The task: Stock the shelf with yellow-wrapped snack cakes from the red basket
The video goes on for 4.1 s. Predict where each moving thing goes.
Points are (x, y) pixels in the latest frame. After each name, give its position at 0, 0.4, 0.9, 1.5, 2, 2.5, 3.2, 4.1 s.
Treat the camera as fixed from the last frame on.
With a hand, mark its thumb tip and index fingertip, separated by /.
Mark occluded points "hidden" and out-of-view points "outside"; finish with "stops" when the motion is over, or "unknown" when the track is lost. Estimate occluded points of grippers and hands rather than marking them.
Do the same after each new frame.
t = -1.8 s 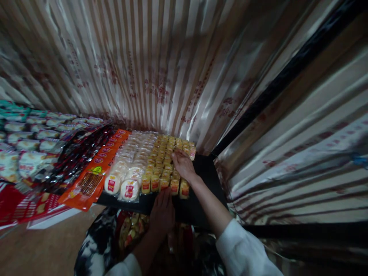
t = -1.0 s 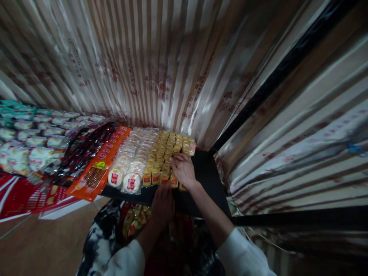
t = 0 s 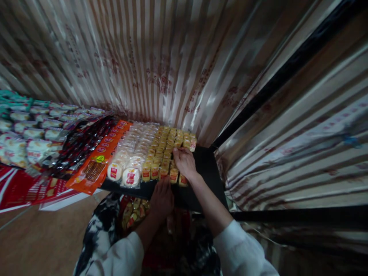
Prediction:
right hand: (173, 150)/(170, 157) (172, 149)/(170, 154) (172, 146)/(169, 153) (175, 134)/(173, 142) (188, 150)/(180, 150) (185, 164)/(180, 160) (182, 157)/(176, 152) unknown

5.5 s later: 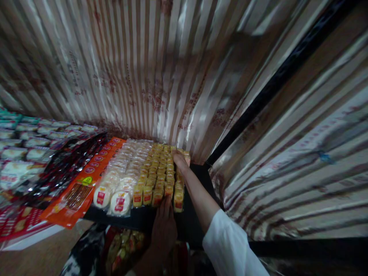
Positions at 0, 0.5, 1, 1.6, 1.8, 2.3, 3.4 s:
left hand: (166, 218)/(172, 201) (167, 218)/(172, 200) (167, 218)/(173, 201) (167, 218)/(172, 200) (167, 216)/(171, 200) (167, 216)/(171, 201) (176, 213)/(176, 199)

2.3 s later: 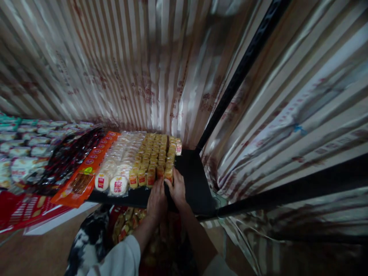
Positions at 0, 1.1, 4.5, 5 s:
left hand: (160, 193)/(164, 180) (168, 190)/(169, 178) (168, 194)/(173, 179) (168, 193)/(172, 179)
right hand: (167, 177)/(172, 167) (176, 164)/(176, 159) (175, 143)/(168, 142) (174, 142)/(170, 141)

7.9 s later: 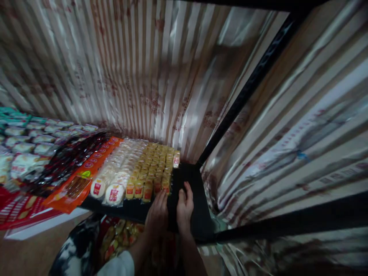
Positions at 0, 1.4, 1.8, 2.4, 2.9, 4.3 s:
yellow-wrapped snack cake: hidden hidden hidden (133, 254) outside (173, 224)

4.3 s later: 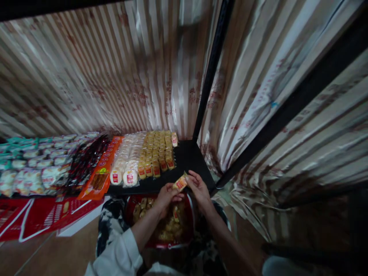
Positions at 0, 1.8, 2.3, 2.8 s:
yellow-wrapped snack cake: (181, 183) (177, 143) stops
left hand: (181, 189)/(178, 187) (176, 135)/(177, 132) unknown
right hand: (186, 178)/(188, 172) (177, 147)/(177, 142) stops

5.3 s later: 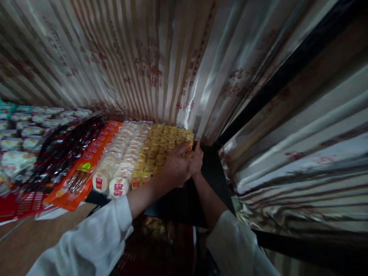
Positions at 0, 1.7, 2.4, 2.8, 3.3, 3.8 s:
yellow-wrapped snack cake: hidden hidden (162, 241) (187, 223) (197, 200) (196, 206)
left hand: (190, 161)/(195, 155) (139, 257)/(149, 230) (160, 236)/(164, 220) (181, 216)/(182, 203) (193, 195)/(193, 188) (190, 213)/(188, 201)
right hand: (189, 153)/(194, 143) (149, 253)/(147, 238) (163, 254)/(162, 236) (189, 240)/(187, 217) (201, 212)/(200, 196) (207, 218)/(212, 199)

